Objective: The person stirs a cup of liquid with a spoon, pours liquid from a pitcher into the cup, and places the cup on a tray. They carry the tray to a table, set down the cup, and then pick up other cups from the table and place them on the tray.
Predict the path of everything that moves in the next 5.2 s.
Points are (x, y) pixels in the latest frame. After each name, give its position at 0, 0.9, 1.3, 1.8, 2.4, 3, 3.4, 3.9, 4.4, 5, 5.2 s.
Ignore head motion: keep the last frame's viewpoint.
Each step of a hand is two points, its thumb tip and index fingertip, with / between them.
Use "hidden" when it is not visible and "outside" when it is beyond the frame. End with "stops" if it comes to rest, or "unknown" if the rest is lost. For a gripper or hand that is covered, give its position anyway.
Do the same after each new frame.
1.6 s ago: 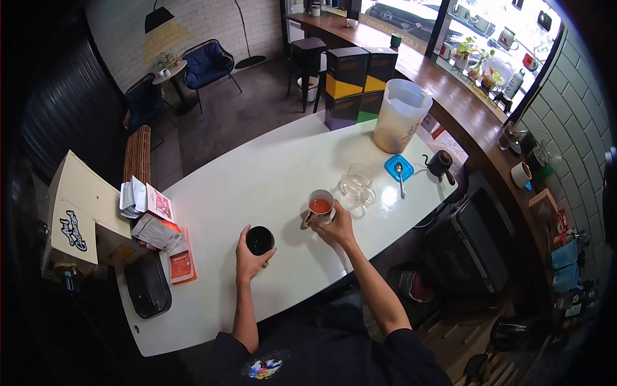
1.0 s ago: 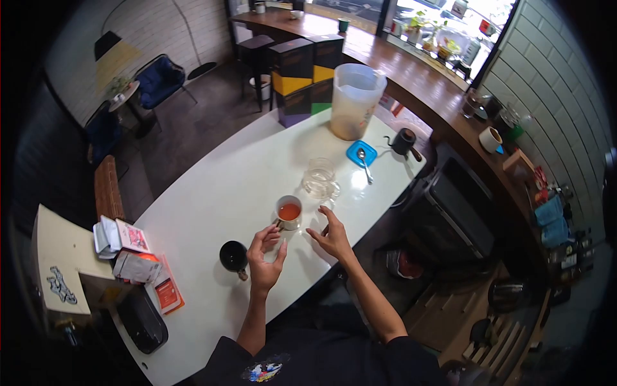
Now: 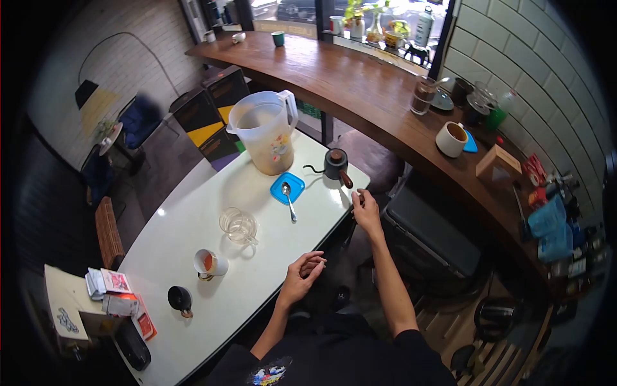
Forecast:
black gooseneck kettle: (335, 164) (336, 174) (333, 178) (276, 206) (216, 226) (212, 219) (211, 217) (215, 222) stops
left hand: (322, 267)/(321, 253) (328, 235)/(327, 225) (229, 262)/(215, 256) (221, 264)/(193, 253) (223, 272)/(208, 259) stops
right hand: (352, 193)/(357, 190) (340, 191)/(353, 165) (342, 196)/(343, 163) (301, 223)/(287, 185) (242, 245)/(212, 214) (241, 237)/(204, 212) (241, 235)/(201, 212) (243, 238)/(205, 218) stops

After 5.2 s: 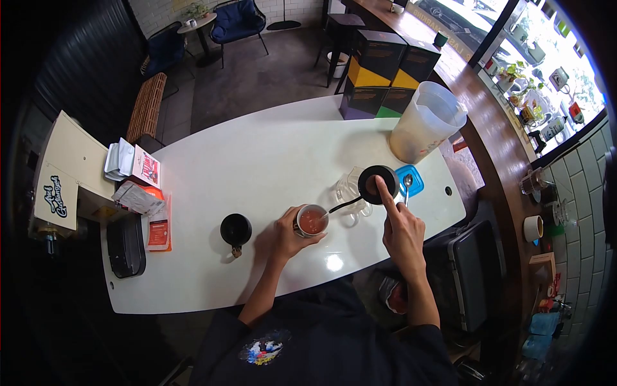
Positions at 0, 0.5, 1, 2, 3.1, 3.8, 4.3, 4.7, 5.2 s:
black gooseneck kettle: (378, 185) (378, 186) (374, 190) (450, 181) stops
left hand: (322, 233)/(310, 210) (323, 233)/(310, 210) (323, 233)/(310, 208) (334, 221)/(309, 210) (322, 264)/(284, 260) outside outside outside outside
right hand: (393, 218)/(383, 179) (391, 218)/(382, 180) (387, 223)/(379, 182) (457, 200)/(465, 173) (439, 182)/(436, 169) outside outside outside outside

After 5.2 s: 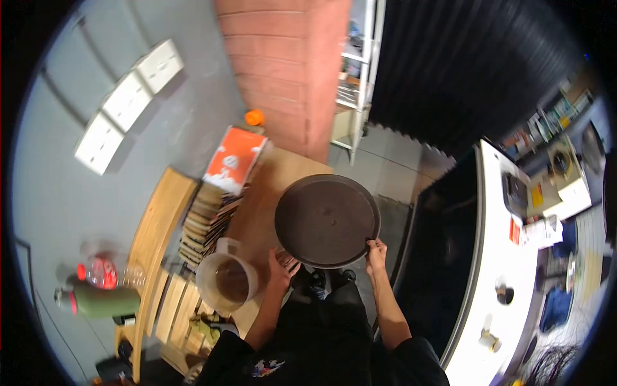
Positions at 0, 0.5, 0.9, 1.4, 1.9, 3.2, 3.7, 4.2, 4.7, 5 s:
white mug with gold handle: (492, 342) (492, 342) (492, 342) (492, 342) (492, 343) (469, 218) (449, 168) (461, 125) (474, 112) (487, 111)
round dark brown tray: (327, 221) (452, 294) (469, 333) (468, 324) (475, 324) (459, 219) (463, 153) (469, 108) (483, 97) (495, 96)
left hand: (277, 246)/(287, 249) (391, 246)/(405, 258) (433, 291)/(438, 294) (437, 289)/(443, 293) (440, 296)/(445, 299) (404, 219)/(409, 220) (401, 163)/(408, 165) (428, 107)/(430, 111) (451, 88)/(453, 95) (468, 86)/(471, 92)
right hand: (367, 242)/(364, 238) (446, 325)/(445, 319) (452, 352)/(451, 347) (474, 348)/(483, 354) (485, 337)/(492, 340) (456, 228)/(469, 213) (483, 183)/(484, 182) (485, 137)/(483, 143) (494, 134)/(494, 141) (502, 135)/(501, 145)

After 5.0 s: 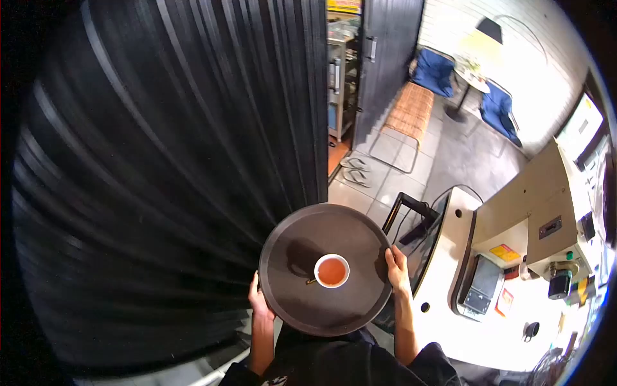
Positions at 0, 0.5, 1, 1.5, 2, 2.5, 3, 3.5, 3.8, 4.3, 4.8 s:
white mug with gold handle: (332, 271) (343, 206) (381, 155) (417, 131) (449, 119) (463, 110) (470, 92) (477, 85) (480, 80) stops
round dark brown tray: (326, 269) (341, 208) (380, 156) (417, 135) (449, 122) (460, 111) (468, 94) (476, 87) (479, 82) stops
left hand: (256, 274)/(270, 266) (286, 182)/(300, 184) (339, 130)/(348, 138) (383, 109)/(391, 116) (422, 96)/(429, 105) (431, 93)/(435, 96) (438, 80)/(443, 85) (456, 76)/(458, 79) (464, 71)/(465, 75) (466, 73)/(466, 77) (464, 70)/(459, 77)
right hand: (387, 250)/(392, 247) (398, 218)/(393, 221) (426, 171)/(422, 174) (453, 155)/(449, 159) (475, 142)/(471, 144) (485, 125)/(482, 126) (491, 100)/(489, 102) (494, 94)/(493, 96) (495, 90)/(495, 92) (494, 86)/(492, 88) (489, 82)/(488, 84)

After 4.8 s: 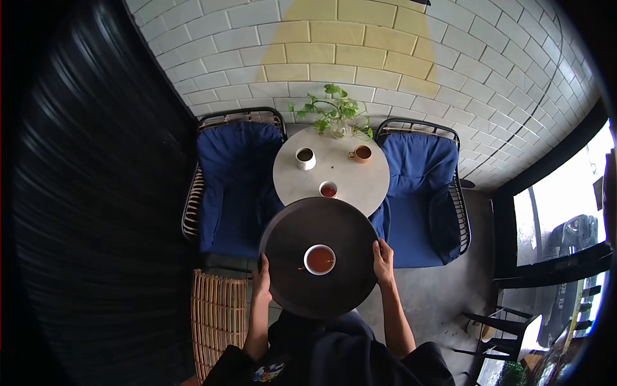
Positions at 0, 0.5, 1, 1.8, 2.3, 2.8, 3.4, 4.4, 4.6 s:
white mug with gold handle: (319, 260) (314, 208) (307, 196) (305, 199) (311, 206) (313, 203) (319, 169) (362, 135) (359, 144)
round dark brown tray: (319, 258) (310, 210) (305, 198) (304, 195) (309, 202) (311, 199) (316, 194) (310, 201) (311, 202)
brown ceramic cup: (362, 154) (362, 154) (362, 154) (363, 159) (364, 166) (366, 174) (363, 155) stops
left hand: (264, 255)/(264, 262) (260, 198)/(263, 215) (259, 195)/(260, 214) (261, 206)/(264, 216) (266, 215)/(273, 223) (268, 209)/(275, 220) (275, 200)/(274, 212) (268, 211)/(274, 221) (270, 212)/(277, 221)
right hand: (374, 241)/(372, 249) (363, 199)/(362, 208) (350, 180)/(352, 190) (357, 168)/(368, 147) (360, 175)/(366, 156) (363, 187)/(371, 157) (326, 186)/(314, 159) (357, 147)/(363, 132) (354, 154)/(360, 140)

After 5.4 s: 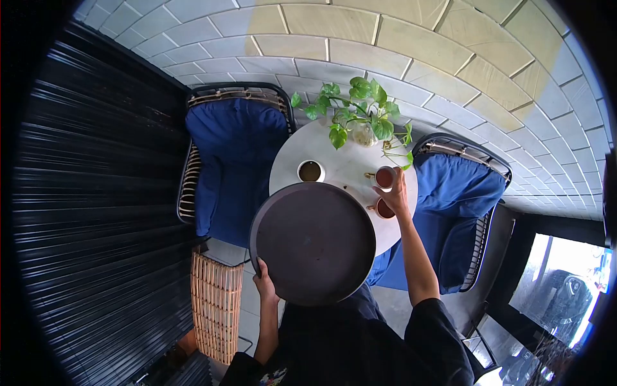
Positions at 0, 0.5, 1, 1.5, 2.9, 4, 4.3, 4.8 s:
round dark brown tray: (312, 243) (311, 243) (309, 244) (312, 241) (304, 245) (299, 248) (290, 251) (276, 260)
brown ceramic cup: (385, 208) (385, 207) (387, 212) (374, 234) (295, 246) (291, 249) (280, 253) (266, 262)
left hand: (259, 260)/(268, 257) (259, 259)/(264, 258) (256, 261)/(266, 260) (257, 254)/(266, 253) (251, 265)/(264, 263) (250, 270)/(262, 268) (243, 277)/(256, 274) (237, 290)/(247, 286)
right hand: (374, 189)/(392, 167) (374, 217)/(392, 189) (381, 219)/(393, 194) (373, 238)/(381, 203) (376, 185)/(397, 167) (387, 194)/(405, 181) (352, 192)/(365, 174) (305, 183)/(322, 159)

